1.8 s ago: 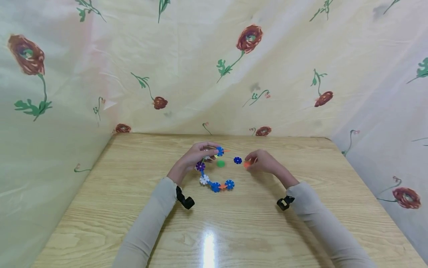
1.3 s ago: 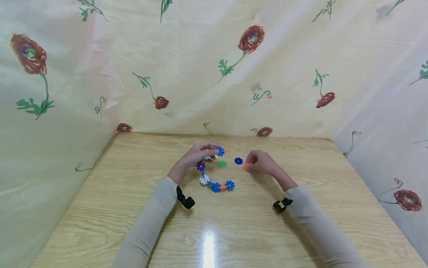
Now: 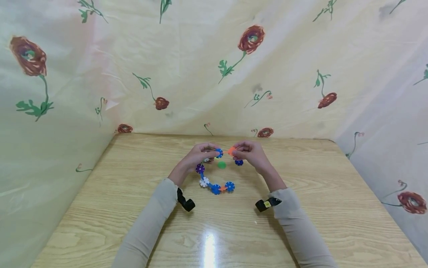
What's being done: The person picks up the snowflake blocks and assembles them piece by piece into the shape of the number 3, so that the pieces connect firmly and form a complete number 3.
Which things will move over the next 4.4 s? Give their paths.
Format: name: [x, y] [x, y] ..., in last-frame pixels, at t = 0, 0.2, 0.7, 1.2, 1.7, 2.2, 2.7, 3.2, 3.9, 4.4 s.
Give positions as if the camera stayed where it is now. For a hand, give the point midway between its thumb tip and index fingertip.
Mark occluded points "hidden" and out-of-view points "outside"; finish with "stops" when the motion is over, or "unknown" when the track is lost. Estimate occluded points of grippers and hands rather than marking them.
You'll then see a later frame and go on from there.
multicolored snowflake block chain: [201, 169] [199, 171] [199, 172] [200, 172] [200, 171] [201, 165] [200, 164] [204, 159] [205, 149] [204, 146]
orange snowflake block: [232, 151] [230, 152] [229, 153] [229, 153] [230, 150] [232, 147] [233, 155] [237, 154] [235, 157] [230, 165]
left hand: [227, 151] [227, 153] [228, 154] [229, 155] [229, 153] [225, 152] [226, 152] [221, 144] [230, 153] [230, 155]
right hand: [240, 150] [238, 151] [238, 152] [238, 151] [237, 148] [240, 146] [241, 155] [245, 155] [243, 157] [236, 168]

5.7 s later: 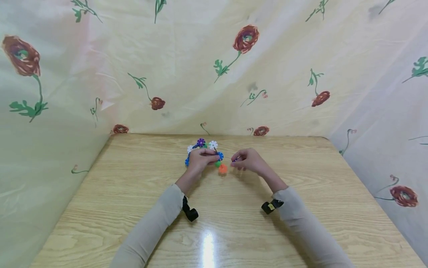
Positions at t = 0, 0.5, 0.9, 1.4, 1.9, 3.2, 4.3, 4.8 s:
dark blue snowflake block: [235, 160] [234, 160] [235, 159] [235, 158] [228, 152] [223, 153] stops
right hand: [238, 163] [242, 160] [240, 161] [241, 158] [234, 151] [229, 152] stops

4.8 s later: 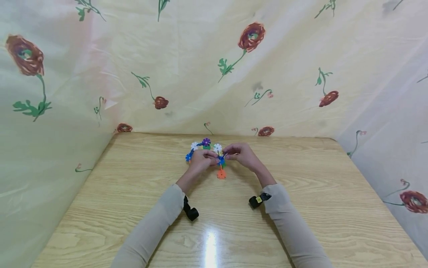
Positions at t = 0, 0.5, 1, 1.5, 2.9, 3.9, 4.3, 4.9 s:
light green snowflake block: [223, 165] [223, 165] [223, 164] [228, 161] [229, 151] stops
right hand: [231, 154] [230, 163] [230, 166] [234, 161] [237, 150] [235, 147] stops

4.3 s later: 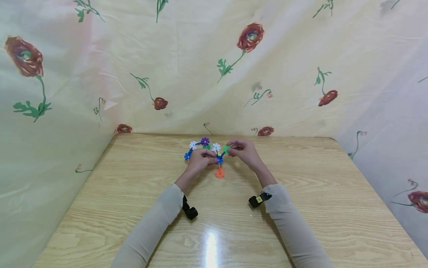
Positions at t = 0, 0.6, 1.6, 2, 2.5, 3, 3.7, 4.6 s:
multicolored snowflake block chain: [205, 141] [206, 142] [204, 141] [204, 142] [203, 146] [208, 154] [193, 166] [188, 164]
dark blue snowflake block: [223, 155] [222, 156] [223, 155] [222, 154] [223, 155] [222, 158] [217, 163] [210, 161]
light green snowflake block: [226, 149] [226, 150] [225, 149] [225, 149] [225, 149] [223, 152] [217, 157] [212, 154]
left hand: [225, 158] [225, 159] [224, 158] [225, 158] [225, 160] [216, 155] [222, 156] [216, 154]
right hand: [234, 148] [233, 148] [233, 148] [233, 147] [233, 148] [231, 150] [224, 154] [227, 154]

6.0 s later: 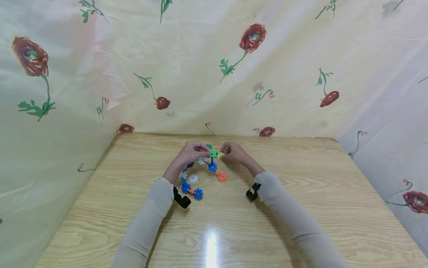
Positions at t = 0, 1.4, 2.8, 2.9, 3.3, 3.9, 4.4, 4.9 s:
yellow snowflake block: [220, 155] [219, 148] [218, 148] [218, 148] [216, 148] stops
right hand: [228, 156] [227, 148] [225, 148] [224, 148] [223, 148] [225, 150] [222, 153] [228, 156]

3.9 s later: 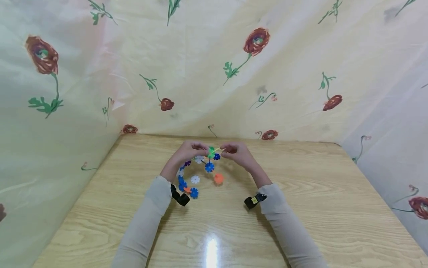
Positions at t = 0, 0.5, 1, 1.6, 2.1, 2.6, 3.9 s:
dark blue snowflake block: [217, 157] [217, 157] [224, 157] [228, 150] [224, 149] [223, 151] [221, 151]
right hand: [228, 152] [224, 155] [231, 157] [235, 147] [233, 148] [230, 149] [228, 149]

